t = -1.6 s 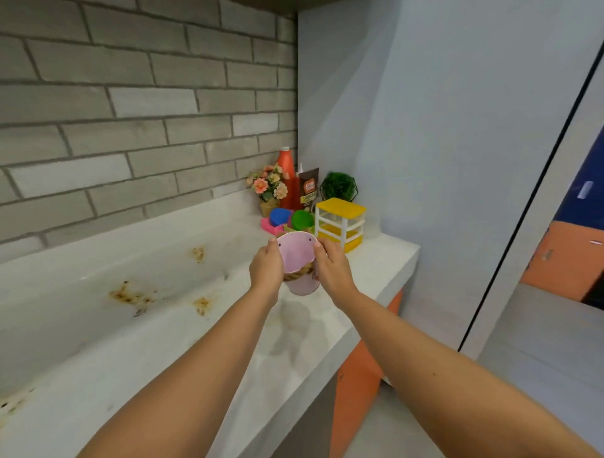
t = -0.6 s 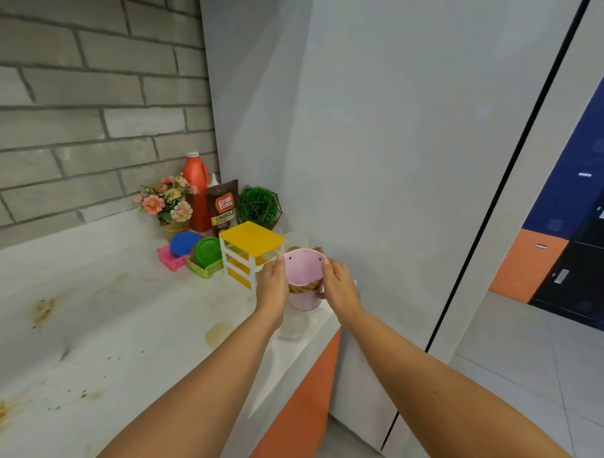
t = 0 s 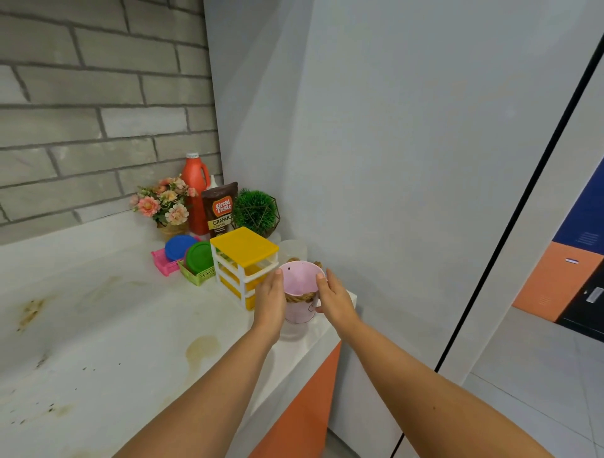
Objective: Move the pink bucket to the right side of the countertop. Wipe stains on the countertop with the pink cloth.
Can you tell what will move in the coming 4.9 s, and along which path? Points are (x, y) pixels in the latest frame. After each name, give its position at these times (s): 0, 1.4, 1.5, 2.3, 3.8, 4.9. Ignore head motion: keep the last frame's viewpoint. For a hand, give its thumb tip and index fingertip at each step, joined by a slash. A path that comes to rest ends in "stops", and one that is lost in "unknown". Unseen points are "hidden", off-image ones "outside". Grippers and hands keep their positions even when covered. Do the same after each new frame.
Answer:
right hand: (316, 271)/(315, 266) outside unknown

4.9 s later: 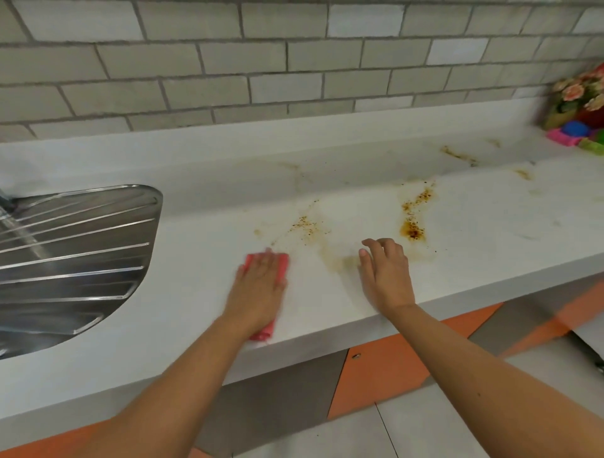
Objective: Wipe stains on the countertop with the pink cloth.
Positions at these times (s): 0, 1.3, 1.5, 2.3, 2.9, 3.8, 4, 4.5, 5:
pink cloth: (265, 293) (363, 261) (409, 302) (278, 265) (231, 214) (286, 225) (287, 202) (279, 199) (294, 209)
left hand: (280, 271)/(276, 243) (353, 244)/(343, 223) (395, 286)/(390, 256) (264, 243)/(249, 230) (232, 208)/(228, 197) (307, 232)/(316, 213) (303, 204)/(301, 188) (291, 199)/(287, 185) (304, 205)/(302, 190)
right hand: (365, 249)/(364, 242) (424, 239)/(414, 230) (427, 238)/(416, 229) (398, 235)/(389, 230) (331, 254)/(348, 211) (330, 204)/(349, 208) (330, 204)/(351, 207) (334, 200)/(352, 205) (389, 206)/(393, 211)

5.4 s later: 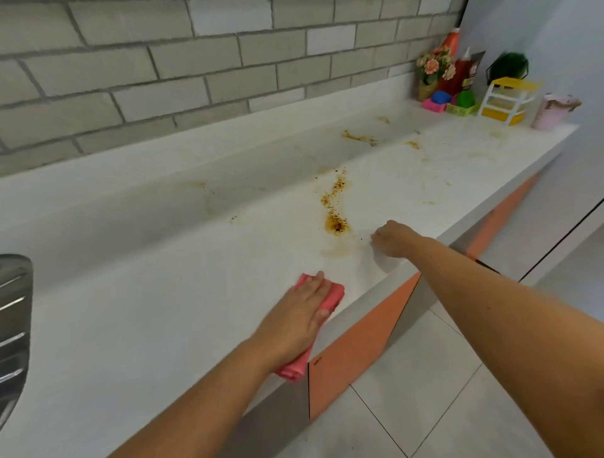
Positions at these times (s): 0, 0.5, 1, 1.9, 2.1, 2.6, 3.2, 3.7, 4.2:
pink cloth: (308, 323) (326, 298) (304, 277) (213, 263) (256, 219) (230, 208) (212, 205) (182, 228) (223, 200)
left hand: (332, 299)/(332, 267) (345, 270)/(333, 249) (203, 259)/(199, 247) (128, 215)/(125, 211) (126, 214)/(122, 210) (130, 214)/(124, 210) (129, 214)/(120, 210) (93, 212)/(85, 211) (87, 211)/(81, 211)
right hand: (382, 233)/(383, 248) (367, 238)/(368, 234) (283, 260)/(291, 239) (192, 248)/(186, 232) (241, 206)/(244, 194) (211, 197)/(216, 185) (194, 193)/(200, 181) (168, 226)/(162, 200) (211, 192)/(217, 173)

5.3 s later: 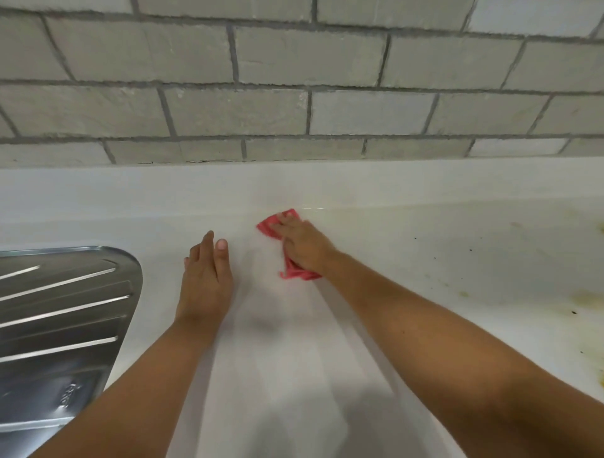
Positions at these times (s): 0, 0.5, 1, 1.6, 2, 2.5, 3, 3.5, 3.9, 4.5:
pink cloth: (290, 246) (244, 250) (385, 259) (364, 230) (420, 257) (413, 244) (429, 273) (427, 316) outside outside
left hand: (219, 243)/(211, 230) (218, 242)/(211, 228) (244, 250)/(229, 236) (374, 231)/(377, 208) (444, 266)/(439, 241) (431, 247)/(429, 223) (450, 278)/(444, 248) (439, 319)/(441, 285) outside/(589, 450) outside
right hand: (286, 246)/(277, 217) (235, 245)/(222, 220) (383, 244)/(392, 220) (509, 281)/(504, 276) (516, 272)/(506, 270) (520, 276)/(506, 266) (602, 292)/(562, 271) outside outside outside

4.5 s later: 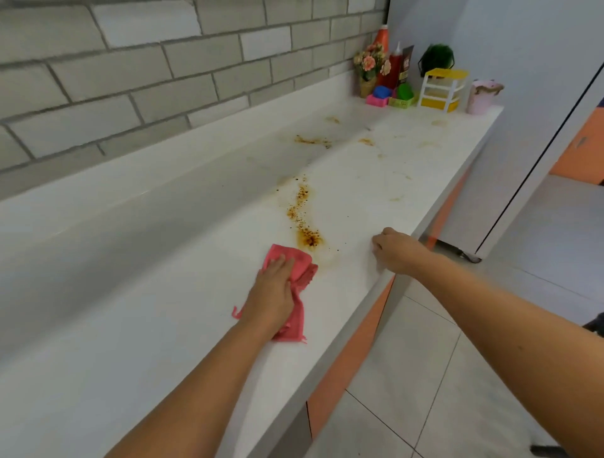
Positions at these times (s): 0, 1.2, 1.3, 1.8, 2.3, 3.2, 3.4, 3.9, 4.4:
pink cloth: (285, 292) (362, 290) (351, 292) (369, 288) (313, 231) (331, 248) (269, 221) (314, 223) (364, 233)
left hand: (285, 276)/(290, 250) (366, 269)/(363, 245) (356, 269)/(353, 251) (375, 275)/(377, 252) (318, 210)/(309, 207) (332, 228)/(330, 210) (270, 206)/(263, 196) (315, 207)/(311, 194) (368, 217)/(366, 201)
right hand: (377, 252)/(379, 252) (392, 226)/(393, 231) (392, 227)/(393, 232) (390, 225)/(396, 221) (396, 223)/(390, 226) (395, 222)/(401, 200) (395, 222)/(401, 200) (395, 221)/(401, 199) (412, 206)/(410, 193)

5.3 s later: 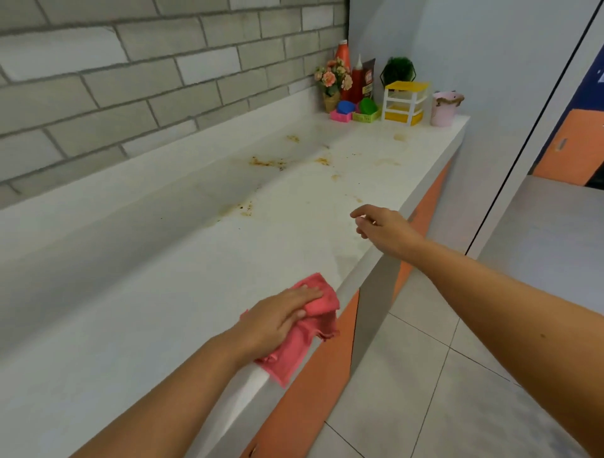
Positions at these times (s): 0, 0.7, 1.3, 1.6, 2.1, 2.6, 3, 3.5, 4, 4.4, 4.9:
pink cloth: (297, 326) (111, 252) (156, 237) (121, 227) (199, 236) (224, 227) (198, 248) (268, 260) (285, 269) (256, 249) (224, 256)
left hand: (304, 307)/(323, 288) (105, 237)/(99, 230) (154, 220)/(162, 210) (107, 215)/(108, 210) (198, 222)/(206, 207) (225, 202)/(226, 199) (193, 233)/(187, 223) (257, 236)/(250, 223) (283, 244)/(277, 229) (276, 235)/(256, 226) (237, 245)/(222, 233)
right hand: (357, 216)/(348, 215) (247, 245)/(280, 213) (244, 250)/(278, 212) (241, 248)/(277, 213) (245, 249)/(276, 212) (277, 213)/(281, 214) (323, 212)/(324, 201) (353, 211)/(376, 206) (353, 216)/(375, 202) stops

